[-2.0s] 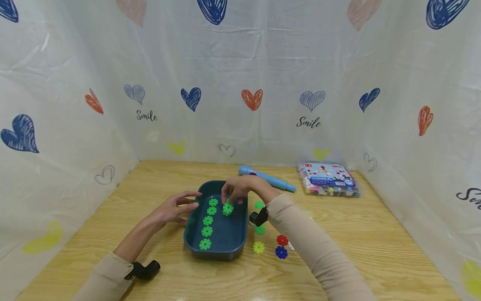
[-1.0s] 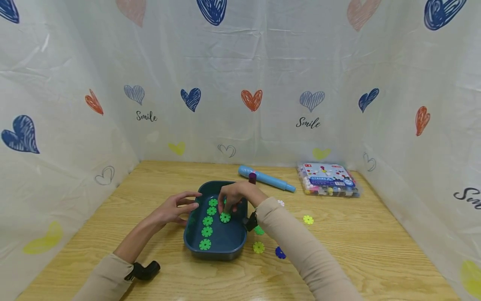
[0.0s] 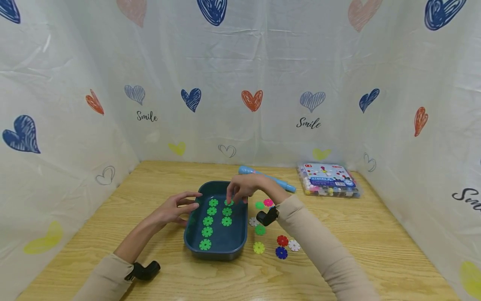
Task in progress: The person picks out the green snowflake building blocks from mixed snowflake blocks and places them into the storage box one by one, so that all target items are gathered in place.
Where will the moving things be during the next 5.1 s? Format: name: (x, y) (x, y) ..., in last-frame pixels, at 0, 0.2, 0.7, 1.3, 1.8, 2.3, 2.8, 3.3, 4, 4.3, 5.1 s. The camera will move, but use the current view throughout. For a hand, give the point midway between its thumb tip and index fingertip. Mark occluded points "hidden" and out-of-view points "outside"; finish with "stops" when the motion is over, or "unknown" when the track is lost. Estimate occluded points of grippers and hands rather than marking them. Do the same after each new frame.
green snowflake block: (259, 230) (259, 230) (259, 230) (259, 230) (261, 231) (262, 230) (264, 227) (271, 222) (273, 209) (272, 205) (246, 194)
right hand: (228, 204) (239, 200) (260, 212) (259, 231) (258, 233) (260, 233) (262, 231) (267, 225) (270, 211) (268, 206) (242, 193)

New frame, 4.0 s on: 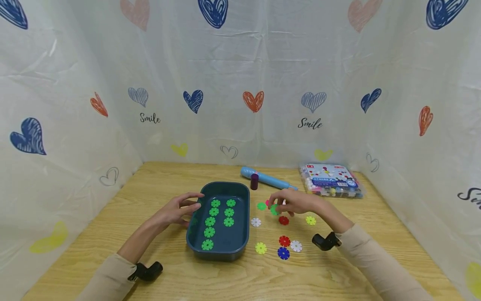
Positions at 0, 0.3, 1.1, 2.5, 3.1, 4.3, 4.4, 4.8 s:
green snowflake block: (275, 210) (274, 206) (247, 194) (228, 225) (225, 235) stops
right hand: (271, 211) (269, 206) (244, 193) (222, 224) (221, 228) (259, 204) stops

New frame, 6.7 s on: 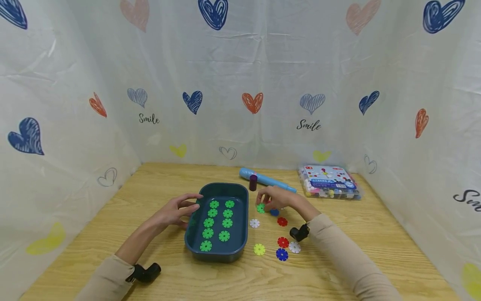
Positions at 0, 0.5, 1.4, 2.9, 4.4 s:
green snowflake block: (261, 208) (263, 208) (259, 200) (231, 216) (225, 246)
right hand: (259, 209) (260, 206) (256, 198) (226, 213) (218, 243)

